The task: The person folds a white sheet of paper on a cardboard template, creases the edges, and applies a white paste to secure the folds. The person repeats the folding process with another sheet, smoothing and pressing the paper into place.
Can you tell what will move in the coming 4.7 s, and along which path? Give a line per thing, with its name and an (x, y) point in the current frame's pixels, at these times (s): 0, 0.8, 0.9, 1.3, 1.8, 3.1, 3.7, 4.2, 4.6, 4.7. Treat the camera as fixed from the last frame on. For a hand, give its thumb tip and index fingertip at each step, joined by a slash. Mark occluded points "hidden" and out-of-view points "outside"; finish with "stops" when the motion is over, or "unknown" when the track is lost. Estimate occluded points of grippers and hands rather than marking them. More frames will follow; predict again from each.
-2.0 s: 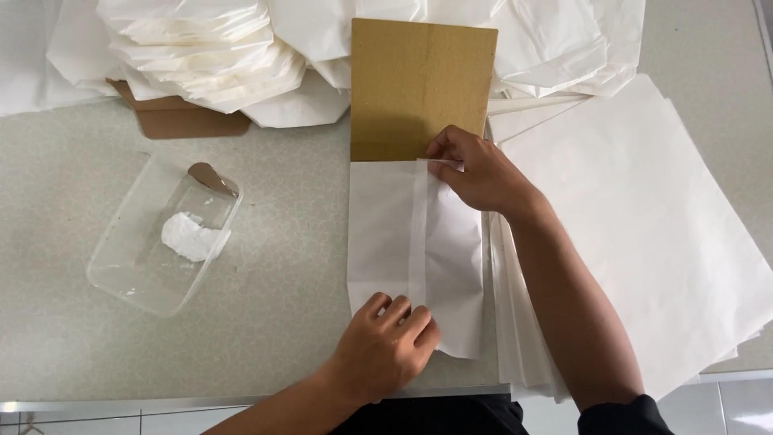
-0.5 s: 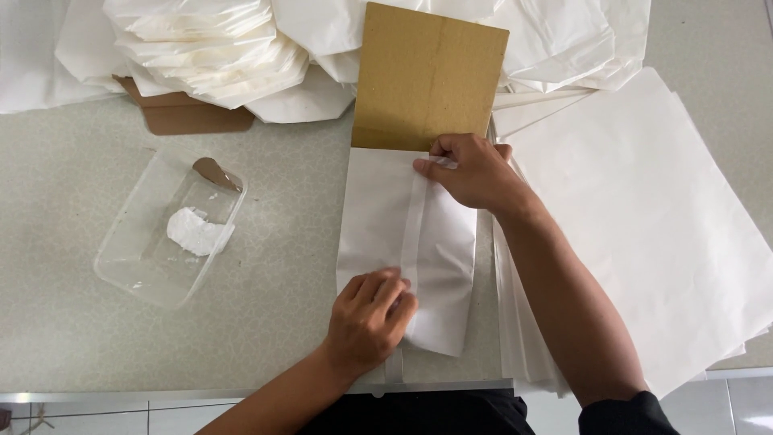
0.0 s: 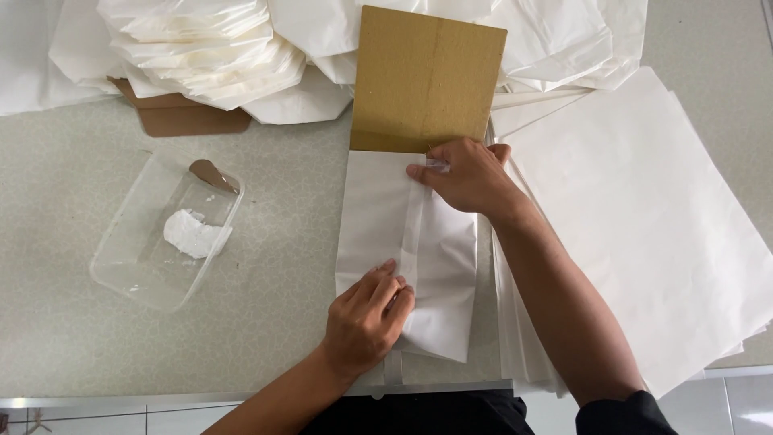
folded white paper sleeve: (407, 251) (403, 248) (403, 248) (417, 260) (391, 278) (386, 283) (390, 281) (385, 280) stops
golden cardboard template: (420, 145) (420, 142) (420, 142) (430, 152) (437, 153) (444, 167) (449, 169) (460, 165) (452, 165) (453, 163)
left hand: (396, 272)/(400, 299) (391, 286)/(394, 316) (391, 287)/(393, 316) (436, 346)/(422, 267) (374, 218)/(371, 193) (388, 239)/(378, 179) (389, 297)/(381, 174) (395, 237)/(391, 161) stops
right hand: (410, 168)/(455, 172) (411, 162)/(461, 170) (411, 161)/(460, 170) (419, 174)/(469, 177) (424, 187)/(439, 208) (413, 241)/(396, 238) (419, 226)/(400, 227) (439, 265)/(395, 248) (448, 263)/(394, 237) (440, 257)/(394, 237)

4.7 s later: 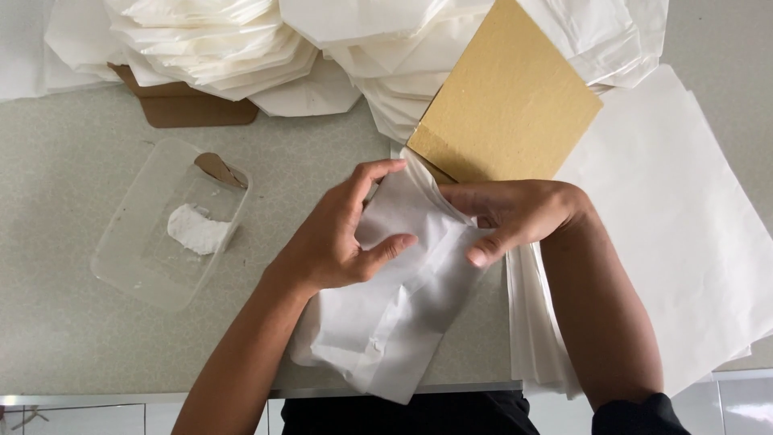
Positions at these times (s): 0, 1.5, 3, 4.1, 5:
folded white paper sleeve: (393, 284) (414, 200) (380, 194) (379, 182) (376, 187)
golden cardboard template: (471, 167) (513, 159) (493, 186) (486, 197) (479, 202)
left hand: (408, 243)/(403, 165) (371, 218)/(366, 199) (294, 185)/(276, 182) (463, 260)/(462, 227) (449, 251)/(465, 213)
right hand: (459, 268)/(406, 242) (455, 168)/(458, 158) (480, 167)/(502, 128) (478, 194)/(479, 182) (447, 160)/(452, 121)

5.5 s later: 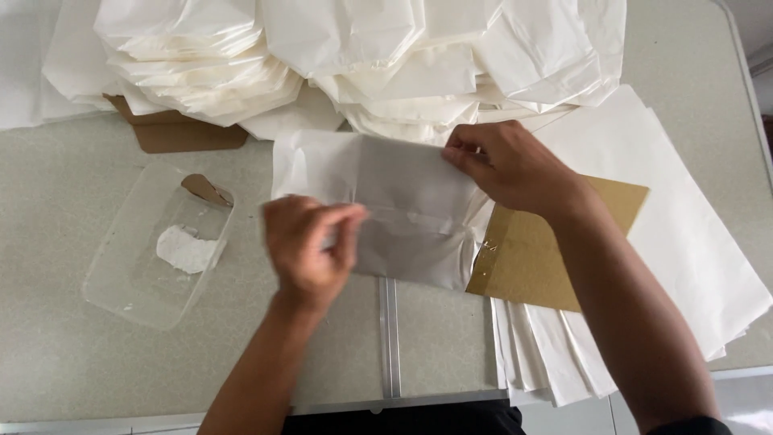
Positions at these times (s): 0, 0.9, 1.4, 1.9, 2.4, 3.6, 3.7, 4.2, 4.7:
folded white paper sleeve: (384, 211) (407, 233) (411, 250) (403, 248) (408, 247) (413, 259) stops
golden cardboard template: (493, 233) (415, 341) (418, 357) (413, 356) (416, 354) (419, 357) (420, 355) (414, 347) (415, 345)
left hand: (362, 215)/(358, 214) (345, 188)/(357, 209) (338, 201)/(353, 224) (325, 186)/(341, 196) (379, 223)/(342, 173) (379, 225)/(354, 181) (379, 226)/(353, 183) (380, 220)/(359, 186) (364, 209)/(366, 215)
right hand: (451, 152)/(450, 164) (438, 175)/(467, 102) (425, 154)/(427, 132) (429, 151)/(432, 127) (411, 184)/(418, 160) (410, 206)/(425, 186) (408, 209)/(424, 187) (422, 228)/(406, 202) (435, 224)/(442, 168)

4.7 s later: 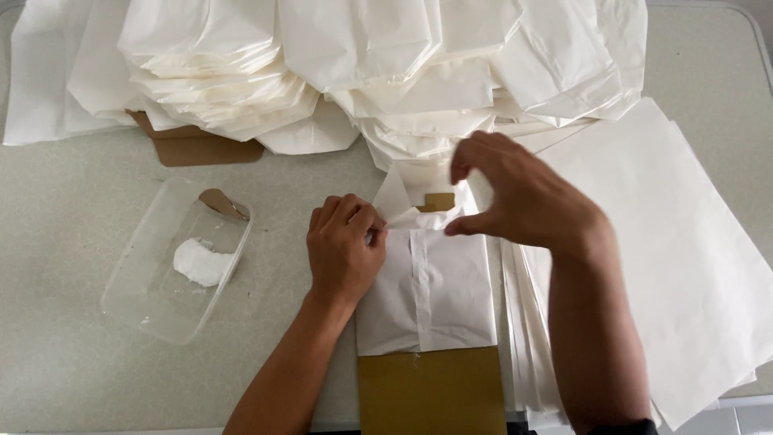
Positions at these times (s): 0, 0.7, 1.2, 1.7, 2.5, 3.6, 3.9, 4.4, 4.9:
folded white paper sleeve: (424, 266) (427, 273) (432, 277) (425, 281) (423, 283) (432, 280) (432, 279) (432, 280) (424, 278)
left hand: (378, 220)/(379, 226) (387, 240)/(385, 243) (417, 286)/(402, 255) (408, 260)/(383, 276) (412, 265)/(395, 264) (428, 292)/(409, 256) (437, 298)/(420, 236) (412, 235)/(409, 236) (427, 243)/(429, 244)
right hand: (449, 237)/(456, 181) (451, 242)/(460, 242) (445, 198)/(456, 184) (419, 184)/(424, 182) (418, 271)/(448, 267) (427, 276)/(430, 234) (446, 305)/(441, 218) (467, 228)/(453, 223) (450, 242)/(447, 233)

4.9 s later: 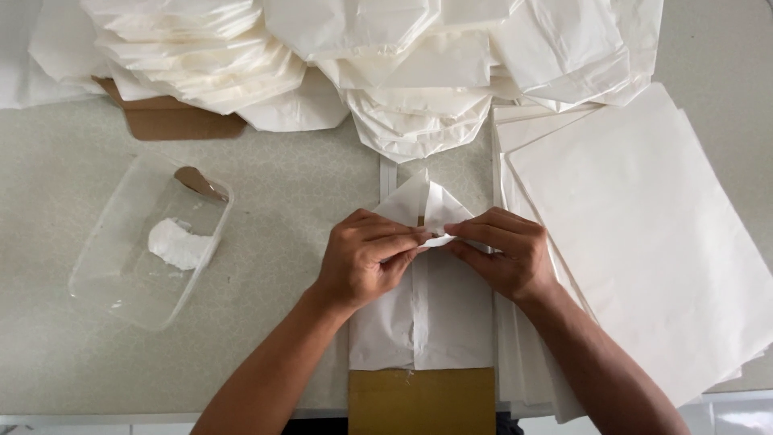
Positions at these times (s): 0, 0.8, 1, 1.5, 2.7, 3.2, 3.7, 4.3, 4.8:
folded white paper sleeve: (422, 278) (421, 278) (419, 277) (421, 266) (426, 264) (420, 261) stops
left hand: (426, 241)/(427, 243) (435, 278)/(420, 200) (429, 284)/(422, 186) (430, 278)/(419, 189) (426, 288)/(424, 177) (437, 292)/(421, 204) (425, 238)/(407, 244) (431, 247)/(416, 254) (425, 262)/(409, 273)
right hand: (450, 240)/(447, 231) (426, 261)/(434, 233) (429, 267)/(432, 222) (431, 262)/(432, 204) (442, 247)/(440, 194) (450, 247)/(444, 199) (470, 259)/(466, 210) (468, 231)/(452, 214) (475, 228)/(446, 210)

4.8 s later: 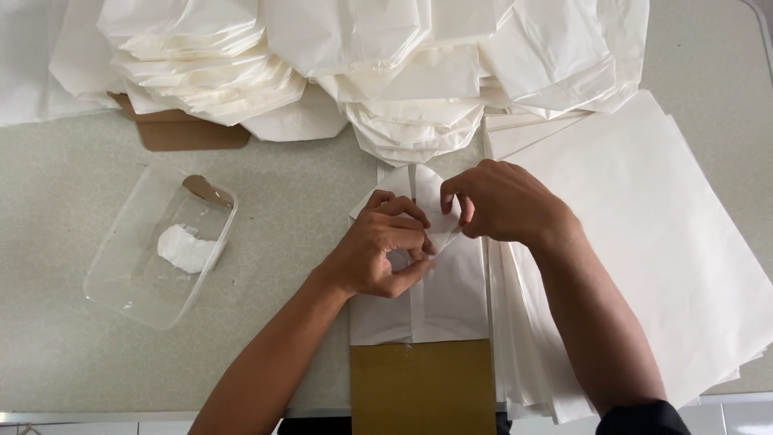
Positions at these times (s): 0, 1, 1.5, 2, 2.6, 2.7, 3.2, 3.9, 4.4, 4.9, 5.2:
folded white paper sleeve: (422, 259) (426, 257) (432, 259) (450, 241) (451, 242) (449, 240) (416, 261) stops
small brown cardboard spreader: (207, 191) (207, 191) (207, 191) (199, 175) (159, 211) (166, 203) (295, 150) (420, 223) (425, 271) (420, 252) (428, 272)
clear plastic paste container: (161, 245) (161, 245) (161, 245) (161, 245) (178, 243) (184, 234) (192, 224) stops
left hand: (428, 260)/(412, 271) (426, 263)/(413, 178) (430, 262)/(439, 196) (438, 224)/(457, 189) (441, 216)/(456, 184) (434, 220)/(455, 190) (400, 227)/(418, 196) (397, 236)/(407, 196) stops
right hand: (477, 227)/(448, 210) (444, 264)/(425, 162) (424, 249)/(419, 142) (216, 182)/(204, 154) (178, 194)/(162, 189) (187, 187)/(178, 174) (341, 147)/(305, 138) (423, 228)/(426, 239) (428, 281)/(423, 295) (429, 261)/(418, 270) (437, 276)/(424, 289)

